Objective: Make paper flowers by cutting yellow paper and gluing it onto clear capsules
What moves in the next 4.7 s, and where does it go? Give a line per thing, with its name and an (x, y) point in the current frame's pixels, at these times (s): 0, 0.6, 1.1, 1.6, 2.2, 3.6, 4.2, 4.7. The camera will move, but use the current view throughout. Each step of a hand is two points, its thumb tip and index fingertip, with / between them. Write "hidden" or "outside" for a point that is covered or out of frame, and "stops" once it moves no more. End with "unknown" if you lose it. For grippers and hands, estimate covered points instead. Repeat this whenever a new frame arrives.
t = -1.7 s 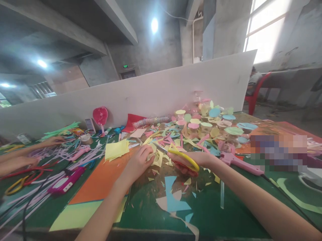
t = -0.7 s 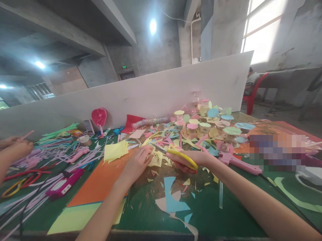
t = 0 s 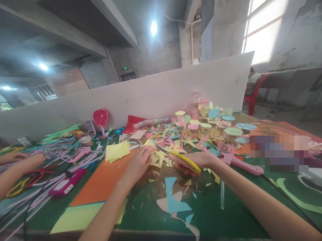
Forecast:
left hand: (148, 155)/(155, 150) (150, 155)/(157, 151) (149, 154)/(153, 150) (152, 160)/(153, 151) (150, 155)/(151, 156) (149, 154)/(151, 155) (150, 155)/(151, 156) (147, 153)/(147, 158)
right hand: (167, 161)/(184, 170) (164, 161)/(180, 168) (176, 163)/(181, 165) (180, 162)/(183, 168) (180, 166)/(181, 165) (176, 156)/(185, 162) (175, 156)/(185, 162) (177, 157)/(183, 156)

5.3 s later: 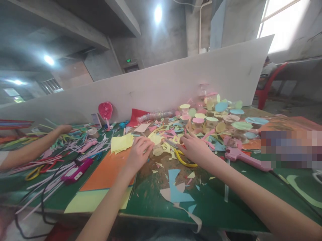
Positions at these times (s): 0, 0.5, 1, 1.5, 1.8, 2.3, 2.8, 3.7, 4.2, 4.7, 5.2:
clear capsule with yellow paper top: (155, 141) (155, 141) (155, 141) (155, 141) (156, 142) (161, 142) (165, 144) (165, 143) (167, 141) (170, 139) (176, 129)
left hand: (152, 145)/(154, 147) (147, 142)/(150, 141) (147, 141)/(146, 141) (153, 145)/(154, 142) (152, 145)/(153, 143) (156, 148)/(159, 146) (159, 150)/(164, 147) (158, 149)/(161, 142) (157, 149)/(161, 147) (158, 148)/(160, 147) (157, 148)/(161, 144)
right hand: (181, 145)/(180, 147) (178, 146)/(177, 147) (177, 147)/(179, 149) (176, 146)/(179, 148) (176, 147)/(177, 149) (166, 155)/(167, 144) (164, 154)/(171, 152) (165, 152)/(169, 150) (168, 147)/(173, 148) (170, 146)/(174, 145) (176, 136)/(180, 137)

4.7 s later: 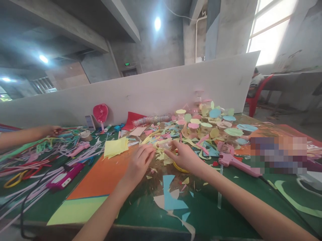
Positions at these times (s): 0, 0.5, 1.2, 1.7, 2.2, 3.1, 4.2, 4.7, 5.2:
clear capsule with yellow paper top: (165, 144) (172, 135) (196, 104) (202, 108) (203, 109) hidden hidden hidden hidden
small yellow paper square: hidden hidden hidden hidden hidden (108, 148) (155, 140) (161, 144) (163, 145)
left hand: (153, 153)/(156, 152) (152, 153)/(157, 149) (152, 154)/(157, 152) (153, 154)/(155, 156) (151, 152)/(155, 150) (132, 140)/(133, 131) (148, 136)/(150, 134) (164, 147)/(164, 145) (164, 148)/(161, 152)
right hand: (165, 151)/(169, 150) (172, 141)/(175, 142) (194, 111)/(196, 104) (199, 113)/(203, 112) (200, 114)/(204, 111) (165, 150)/(161, 144) (170, 150)/(160, 144) (169, 144)/(170, 146) (171, 144)/(170, 145)

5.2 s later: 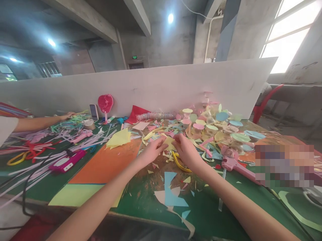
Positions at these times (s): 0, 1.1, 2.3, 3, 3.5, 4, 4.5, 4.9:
left hand: (168, 145)/(164, 148) (168, 144)/(169, 141) (167, 141)/(168, 144) (165, 140)/(166, 140) (165, 141)/(163, 141) (167, 143)/(166, 143) (167, 144)/(168, 145) (170, 146)/(170, 148)
right hand: (175, 142)/(174, 143) (171, 140)/(174, 147) (177, 135)/(178, 141) (174, 143)/(176, 148) (173, 145)/(168, 144) (173, 141)/(173, 146) stops

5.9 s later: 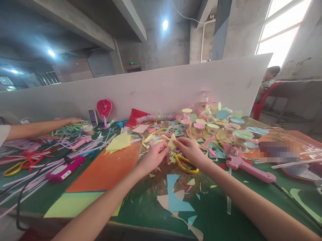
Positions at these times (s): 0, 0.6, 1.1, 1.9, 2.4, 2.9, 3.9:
left hand: (172, 149)/(170, 154) (171, 149)/(171, 150) (171, 146)/(171, 150) (169, 144)/(169, 149) (167, 142)/(167, 147) (169, 145)/(169, 149) (171, 147)/(171, 150)
right hand: (174, 140)/(175, 148) (173, 141)/(174, 148) (169, 145)/(175, 151) (168, 147)/(169, 153) (173, 144)/(173, 143) (171, 147)/(175, 148) (168, 153)/(170, 155)

